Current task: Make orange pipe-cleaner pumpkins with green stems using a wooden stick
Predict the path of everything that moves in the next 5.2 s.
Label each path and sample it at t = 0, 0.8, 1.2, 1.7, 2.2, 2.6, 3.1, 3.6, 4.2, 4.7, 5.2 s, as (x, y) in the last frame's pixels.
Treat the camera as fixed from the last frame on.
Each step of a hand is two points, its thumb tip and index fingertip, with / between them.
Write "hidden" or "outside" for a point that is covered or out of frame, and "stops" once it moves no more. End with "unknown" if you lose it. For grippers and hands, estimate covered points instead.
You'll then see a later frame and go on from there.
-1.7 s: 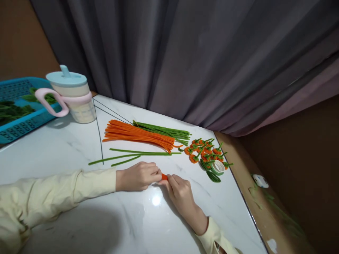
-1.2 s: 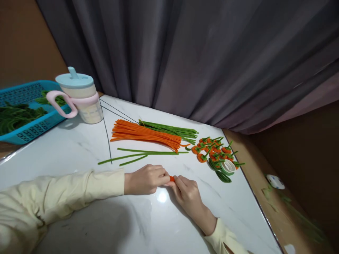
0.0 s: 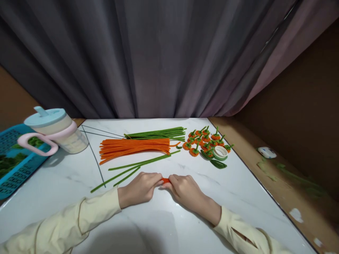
coiled orange pipe cleaner: (165, 181) (153, 167) (148, 164) (148, 165) stops
left hand: (160, 180)/(156, 189) (145, 171)/(145, 176) (138, 169)/(140, 172) (140, 167)/(139, 173) (140, 169)/(138, 175) (140, 169)/(138, 175) (140, 170)/(138, 175) (143, 168)/(139, 174) stops
right hand: (163, 184)/(171, 186) (153, 171)/(160, 171) (145, 167)/(155, 168) (145, 170)/(156, 168) (143, 172)/(155, 169) (144, 171)/(155, 169) (143, 174)/(156, 170) (148, 165)/(155, 170) (148, 165)/(156, 170) stops

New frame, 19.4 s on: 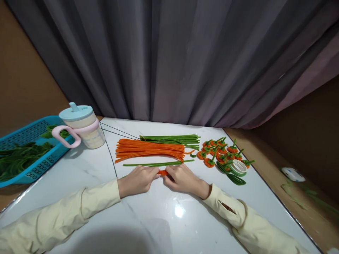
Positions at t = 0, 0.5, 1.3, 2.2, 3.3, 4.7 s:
coiled orange pipe cleaner: (163, 173) (163, 173) (164, 170) (175, 162) (173, 173) (175, 178)
left hand: (160, 175)/(153, 179) (159, 175)/(153, 179) (154, 171)/(154, 177) (168, 162)/(166, 174) (166, 171)/(172, 170) (157, 181)/(169, 190)
right hand: (166, 176)/(170, 178) (166, 175)/(170, 177) (165, 173)/(175, 178) (180, 164)/(178, 166) (177, 174)/(172, 167) (175, 178)/(176, 185)

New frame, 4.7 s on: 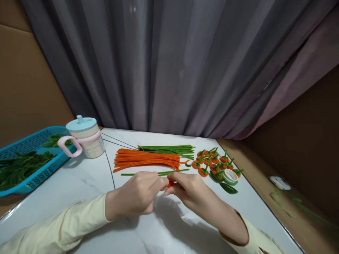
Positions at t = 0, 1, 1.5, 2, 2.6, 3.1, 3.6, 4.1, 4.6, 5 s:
coiled orange pipe cleaner: (169, 184) (168, 184) (169, 182) (165, 182) (166, 181) (166, 181) (167, 182) (168, 181) (171, 203) (175, 225)
thin wooden stick: hidden (164, 192) (163, 191) (161, 190) hidden hidden hidden hidden (163, 208) (162, 227)
left hand: (154, 186)/(164, 194) (157, 186)/(163, 191) (158, 183)/(161, 189) (161, 179)/(159, 184) (162, 178)/(160, 183) (163, 179)/(160, 184) (160, 181)/(159, 186) (163, 177)/(171, 177) (166, 203)/(177, 210) (175, 226)/(184, 228)
right hand: (170, 185)/(171, 191) (172, 184)/(171, 194) (173, 184)/(167, 189) (179, 185)/(163, 181) (172, 185)/(168, 189) (172, 185)/(167, 189) (172, 184)/(175, 188) (170, 182)/(174, 184) (173, 200)/(180, 204) (175, 231)/(183, 227)

